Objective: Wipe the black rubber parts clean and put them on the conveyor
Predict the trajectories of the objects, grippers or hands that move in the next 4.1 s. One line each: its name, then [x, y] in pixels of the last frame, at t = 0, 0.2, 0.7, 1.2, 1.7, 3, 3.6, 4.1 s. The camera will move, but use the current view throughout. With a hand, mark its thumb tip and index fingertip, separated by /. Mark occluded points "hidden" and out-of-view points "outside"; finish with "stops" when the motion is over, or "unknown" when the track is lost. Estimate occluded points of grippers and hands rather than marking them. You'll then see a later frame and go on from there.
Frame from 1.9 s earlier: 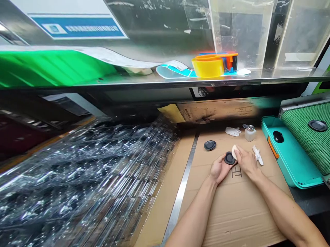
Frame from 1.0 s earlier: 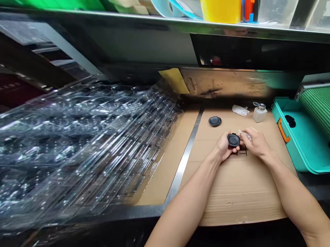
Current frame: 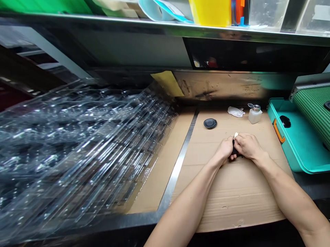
black round rubber part: [234, 148] [236, 148] [236, 150] [236, 151] [227, 139] [229, 136] stops
cream half-round sponge: [244, 139] [244, 139] [244, 139] [244, 139] [244, 139] [240, 129] [238, 133] [238, 133]
small white wiping cloth: [236, 135] [238, 135] [239, 136] [238, 136] [255, 131] [263, 142] stops
left hand: [234, 134]/[238, 145] [235, 135]/[239, 147] [238, 136]/[241, 151] [239, 136]/[242, 152] [223, 132]/[234, 135] [224, 131]/[232, 130] [236, 137]/[219, 119] [235, 135]/[231, 130]
right hand: [237, 141]/[237, 143] [238, 142]/[239, 145] [241, 144]/[240, 148] [242, 144]/[240, 148] [253, 131]/[252, 134] [238, 136]/[237, 132] [237, 140]/[236, 136] [237, 140]/[237, 137]

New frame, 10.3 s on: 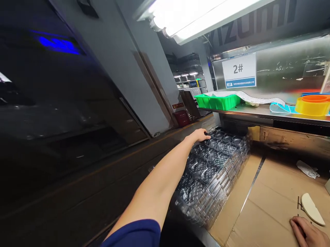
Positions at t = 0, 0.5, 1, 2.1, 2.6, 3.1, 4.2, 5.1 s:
cream half-round sponge: [312, 209] [312, 209] [312, 209] [312, 209] [315, 208] [318, 206] [302, 190] [311, 205]
left hand: [210, 138]/[207, 133] [219, 140]/[214, 133] [229, 145]/[223, 137] outside unknown

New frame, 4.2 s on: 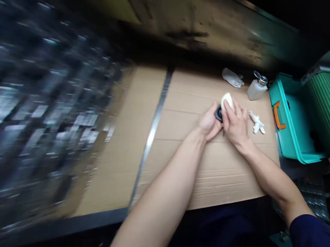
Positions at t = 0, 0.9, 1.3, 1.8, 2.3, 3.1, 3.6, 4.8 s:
black round rubber part: [219, 114] [223, 113] [226, 115] [230, 116] [218, 110] [224, 118] [233, 123] [234, 126]
cream half-round sponge: [227, 102] [235, 116] [234, 128] [230, 120] [249, 115] [265, 133] stops
small white wiping cloth: [257, 123] [257, 123] [257, 123] [257, 123] [257, 123] [261, 103] [264, 86] [236, 118]
left hand: [215, 103]/[230, 103] [217, 103]/[229, 105] [222, 104]/[231, 109] [220, 107]/[230, 110] [208, 100]/[218, 98] [217, 100]/[226, 111] [224, 103]/[236, 113] [232, 111]/[238, 127]
right hand: [221, 118]/[221, 106] [229, 121]/[234, 105] [227, 123]/[224, 118] [226, 118]/[228, 109] [239, 115]/[240, 110] [264, 103]/[259, 102] [269, 86]/[264, 86] [237, 120]/[235, 120]

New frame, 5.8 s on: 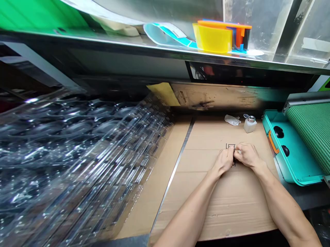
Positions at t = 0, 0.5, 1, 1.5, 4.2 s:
black round rubber part: [234, 157] [234, 156] [221, 148] [221, 146] [210, 143]
small white wiping cloth: [237, 151] [237, 150] [251, 141] [253, 141] hidden
left hand: [234, 146]/[235, 162] [233, 146]/[236, 162] [218, 143]/[228, 145] [216, 141]/[224, 141] [296, 126]/[285, 123]
right hand: [237, 151]/[236, 154] [237, 151]/[236, 154] [247, 140]/[245, 140] [250, 138]/[249, 139] [252, 140]/[251, 140]

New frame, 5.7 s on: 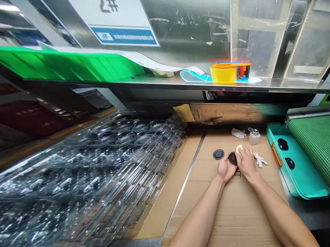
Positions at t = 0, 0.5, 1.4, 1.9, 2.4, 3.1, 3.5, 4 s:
black round rubber part: [233, 158] [232, 157] [234, 159] [234, 158] [223, 154] [235, 162] [236, 163] [234, 167]
cream half-round sponge: [239, 149] [240, 158] [240, 159] [239, 154] [239, 164] [239, 182] stops
small white wiping cloth: [260, 160] [260, 160] [260, 160] [260, 160] [260, 160] [240, 156] [239, 159] [236, 160]
left hand: [229, 151]/[235, 147] [227, 150]/[234, 146] [229, 152]/[236, 151] [230, 152]/[238, 150] [218, 150]/[225, 147] [230, 153]/[241, 157] [233, 153]/[243, 158] [233, 151]/[239, 166]
right hand: [237, 155]/[236, 152] [236, 164]/[239, 153] [237, 157]/[236, 154] [236, 156]/[238, 152] [238, 155]/[239, 159] [241, 155]/[241, 156] [240, 158]/[240, 159] [237, 160]/[236, 162]

